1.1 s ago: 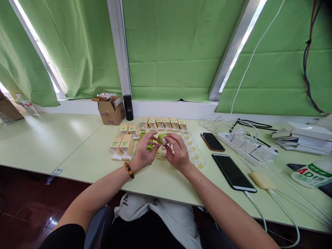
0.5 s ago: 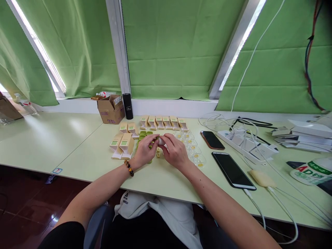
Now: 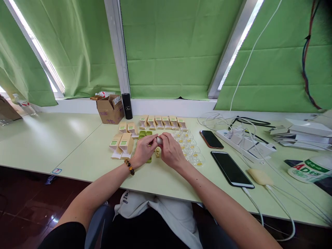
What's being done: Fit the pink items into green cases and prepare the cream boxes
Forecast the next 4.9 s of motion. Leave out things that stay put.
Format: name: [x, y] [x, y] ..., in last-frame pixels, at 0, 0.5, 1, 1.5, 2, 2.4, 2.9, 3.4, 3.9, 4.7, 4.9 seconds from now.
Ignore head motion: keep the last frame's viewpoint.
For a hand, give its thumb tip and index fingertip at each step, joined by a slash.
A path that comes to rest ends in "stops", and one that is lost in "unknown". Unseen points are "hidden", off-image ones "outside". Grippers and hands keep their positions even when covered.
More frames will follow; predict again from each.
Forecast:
green plastic case: [155, 141] [157, 139] [157, 138] [152, 133] [151, 132] [151, 133] [152, 132] [153, 133] [156, 133] [162, 141] [163, 140]
pale pink rounded item: [159, 140] [163, 139] [170, 133] [173, 130] [165, 138] [162, 153] [165, 158] stops
left hand: [155, 139]/[160, 137] [162, 144]/[160, 135] [158, 139]/[156, 133] [154, 135]/[151, 128] [152, 134]/[149, 127] [152, 133]/[149, 127] [152, 134]/[149, 127] [155, 136]/[151, 128] [157, 138]/[152, 131] [158, 139]/[160, 147] [158, 141]/[157, 133]
right hand: [160, 142]/[156, 137] [162, 141]/[161, 137] [172, 132]/[169, 133] [174, 131]/[173, 128] [163, 143]/[167, 134] [168, 156]/[161, 152] [171, 159]/[165, 157] [172, 149]/[168, 148] [165, 143]/[161, 136] [161, 145]/[165, 133] [161, 145]/[165, 133]

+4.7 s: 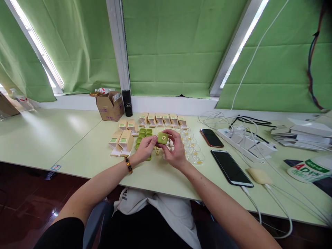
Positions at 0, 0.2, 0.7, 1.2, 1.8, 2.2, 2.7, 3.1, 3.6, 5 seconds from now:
green plastic case: [162, 138] [163, 138] [163, 139] [162, 140] [161, 139] [158, 134] [159, 139] [159, 141] [161, 140] [149, 127]
left hand: [158, 137]/[160, 145] [159, 138]/[157, 131] [159, 139]/[158, 138] [159, 138]/[157, 140] [161, 140]/[159, 129] [160, 140]/[156, 129] [159, 141]/[161, 134] [160, 142]/[164, 135] [160, 142]/[164, 134] [150, 129]/[146, 124]
right hand: [161, 143]/[165, 131] [161, 143]/[165, 131] [161, 143]/[163, 133] [160, 144]/[163, 134] [165, 143]/[159, 134] [170, 138]/[167, 129] [166, 140]/[160, 137] [165, 139]/[161, 139] [166, 139]/[163, 141] [158, 146]/[157, 150]

